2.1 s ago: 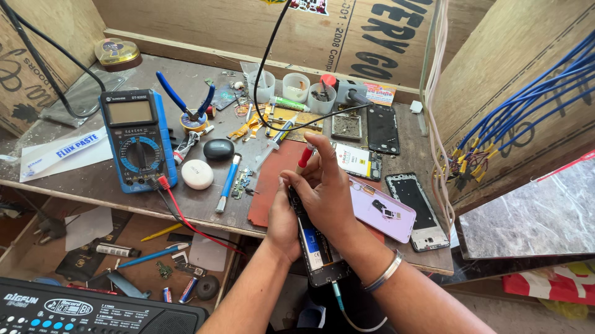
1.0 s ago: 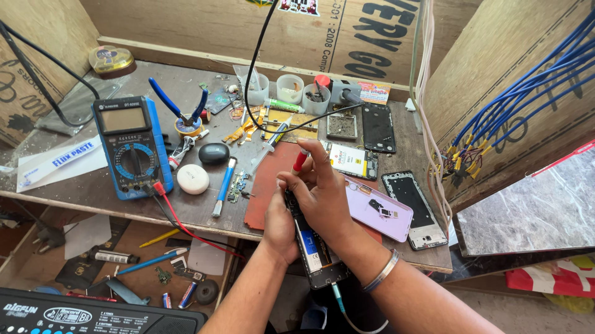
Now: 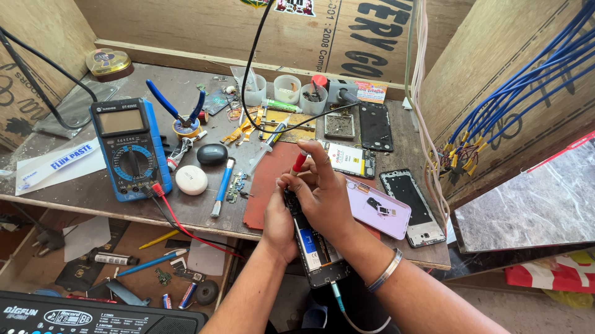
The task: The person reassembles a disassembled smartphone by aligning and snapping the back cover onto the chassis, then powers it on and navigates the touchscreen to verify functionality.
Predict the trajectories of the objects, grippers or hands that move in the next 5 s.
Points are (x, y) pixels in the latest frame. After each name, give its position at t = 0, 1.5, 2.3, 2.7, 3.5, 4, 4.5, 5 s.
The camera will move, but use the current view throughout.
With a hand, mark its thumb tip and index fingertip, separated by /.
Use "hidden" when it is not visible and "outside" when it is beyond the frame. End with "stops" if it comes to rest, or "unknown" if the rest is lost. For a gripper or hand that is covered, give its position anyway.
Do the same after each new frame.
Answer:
red precision screwdriver: (298, 163) (411, 224) (442, 217) (397, 195) (394, 186) (379, 187) (379, 192) (381, 183)
small black camera lens cover: (375, 205) (375, 205) (375, 205) (375, 205) (361, 201) (353, 199) stops
left hand: (281, 178)/(310, 170) (282, 174)/(315, 179) (271, 172)/(309, 178) stops
right hand: (289, 178)/(302, 143) (400, 232)/(424, 199) (435, 225)/(446, 183) (383, 205)/(384, 180) (374, 198)/(379, 175) (358, 199)/(364, 177) (371, 203)/(373, 190) (368, 201)/(390, 172)

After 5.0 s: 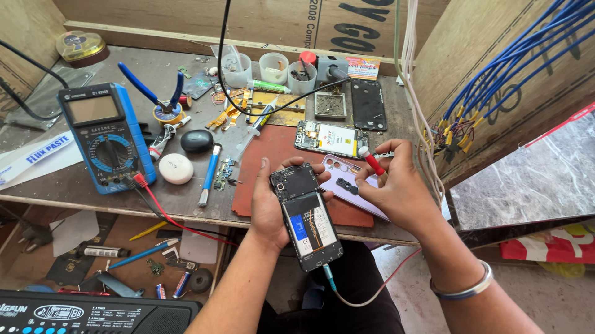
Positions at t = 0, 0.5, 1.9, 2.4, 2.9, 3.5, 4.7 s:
red precision screwdriver: (375, 164) (321, 174) (306, 189) (307, 188) (321, 147) (307, 160) (295, 175)
left hand: (262, 159)/(301, 160) (270, 163)/(303, 160) (272, 165)/(301, 161) (272, 164)/(300, 162) (271, 166)/(297, 162) (272, 162)/(311, 152) (269, 165)/(295, 162)
right hand: (362, 184)/(383, 153) (304, 192)/(327, 167) (294, 199)/(310, 181) (294, 199)/(310, 184) (319, 164)/(340, 111) (297, 180)/(319, 130) (287, 185)/(301, 159)

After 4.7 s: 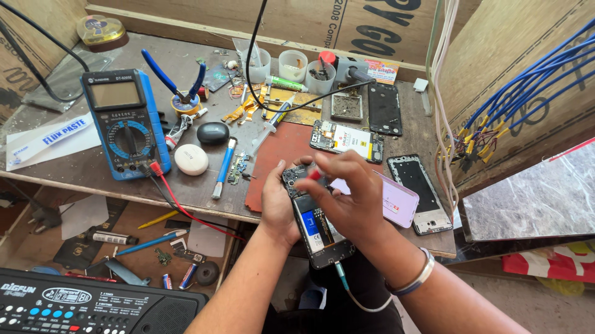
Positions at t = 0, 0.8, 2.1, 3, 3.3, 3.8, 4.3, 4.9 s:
black smartphone chassis: (317, 221) (314, 221) (311, 216) (309, 214) (310, 216) (301, 217) stops
red precision screwdriver: (315, 173) (318, 172) (378, 164) (453, 184) stops
small black camera lens cover: hidden hidden hidden (356, 189) (356, 189) (356, 188) (356, 188) (329, 197)
SIM card tray: (390, 206) (390, 206) (390, 206) (390, 206) (390, 206) (326, 198) (322, 192) (322, 192)
left hand: (282, 163)/(309, 161) (282, 161)/(308, 161) (279, 162)/(305, 161) (278, 161)/(305, 161) (277, 162)/(304, 162) (256, 169)/(280, 164) stops
right hand: (302, 184)/(320, 158) (301, 179)/(318, 162) (351, 184)/(391, 151) (409, 206)/(410, 195) (389, 210)/(390, 195) (331, 202)/(345, 197) (364, 191)/(374, 182) (337, 204)/(346, 198)

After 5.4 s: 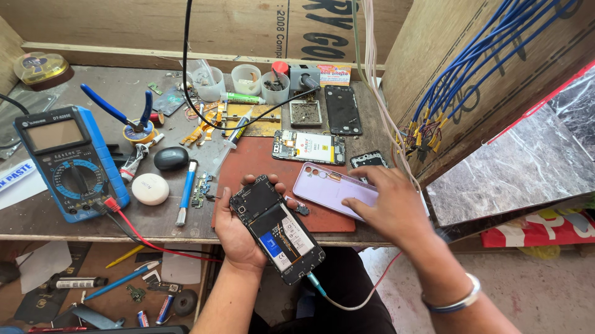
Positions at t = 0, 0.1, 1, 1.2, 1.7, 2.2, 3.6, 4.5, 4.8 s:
black smartphone chassis: (277, 230) (277, 229) (277, 229) (279, 225) (284, 246) (306, 266) hidden (293, 219) (294, 224)
purple phone back cover: (336, 190) (338, 191) (361, 179) (356, 179) (262, 236) (270, 225) (286, 238) (275, 249) (290, 252)
left hand: (225, 188)/(250, 179) (224, 188)/(250, 179) (224, 189)/(249, 179) (228, 186)/(251, 176) (207, 197)/(257, 163) (209, 189)/(253, 165) (213, 191)/(253, 167) (220, 188)/(246, 179) (239, 193)/(275, 184)
right hand: (344, 203)/(355, 170) (352, 213)/(360, 163) (375, 190)/(379, 185) (365, 195)/(375, 186) (303, 234)/(298, 228) (330, 279)/(342, 255) (314, 252)/(304, 224) (317, 263)/(318, 230) (282, 275)/(278, 217)

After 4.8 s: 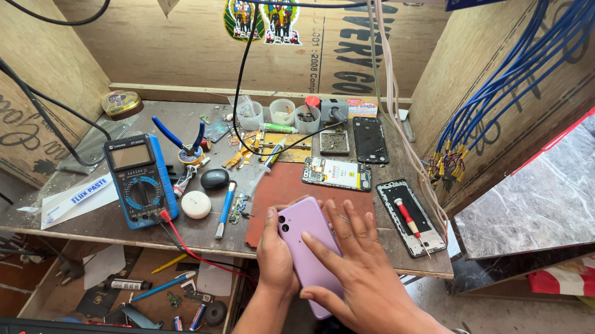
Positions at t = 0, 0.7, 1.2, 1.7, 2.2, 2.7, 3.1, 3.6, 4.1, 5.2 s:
black smartphone chassis: (319, 244) (321, 256) (311, 289) (311, 290) (308, 289) (310, 289) (310, 289) (310, 288) (309, 289) (298, 282)
purple phone back cover: (310, 247) (298, 258) (272, 285) (282, 264) (280, 262) (281, 261) (281, 261) (280, 260) (279, 261) (245, 263)
left hand: (270, 212)/(303, 205) (261, 207)/(297, 193) (276, 223)/(288, 231) (296, 216)/(312, 220) (294, 210)/(327, 219) (297, 212)/(324, 222) (296, 212)/(324, 222) (295, 213)/(323, 221) (296, 213)/(325, 225) (271, 208)/(279, 221)
right hand: (305, 290)/(304, 234) (349, 282)/(345, 259) (339, 319)/(339, 295) (312, 251)/(302, 245) (309, 251)/(303, 245) (311, 252)/(303, 242) (309, 253)/(302, 243) (310, 250)/(303, 240) (311, 251)/(304, 242) (329, 222)/(314, 214)

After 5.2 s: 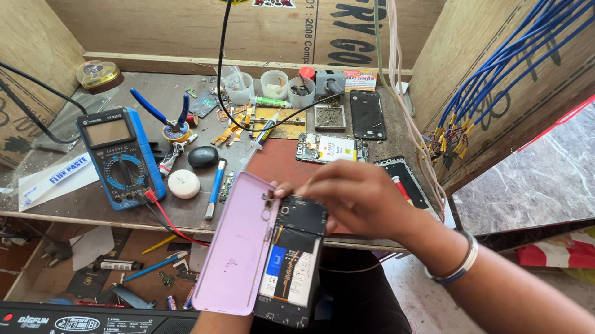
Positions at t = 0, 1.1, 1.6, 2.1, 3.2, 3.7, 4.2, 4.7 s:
black smartphone chassis: (292, 263) (288, 234) (289, 238) stops
purple phone back cover: (236, 244) (245, 232) (247, 237) (252, 237) stops
small black camera lens cover: hidden (334, 186) (273, 195) stops
left hand: (262, 187)/(272, 201) (252, 178)/(258, 191) (249, 179)/(258, 191) (250, 181)/(262, 193) (245, 180)/(259, 192) (251, 179)/(261, 193) stops
right hand: (323, 202)/(307, 194) (331, 201)/(326, 174) (276, 201)/(281, 190) (275, 202)/(280, 195) (278, 205)/(288, 188) (275, 194)/(276, 195) (274, 214)/(278, 193) (270, 213)/(279, 189)

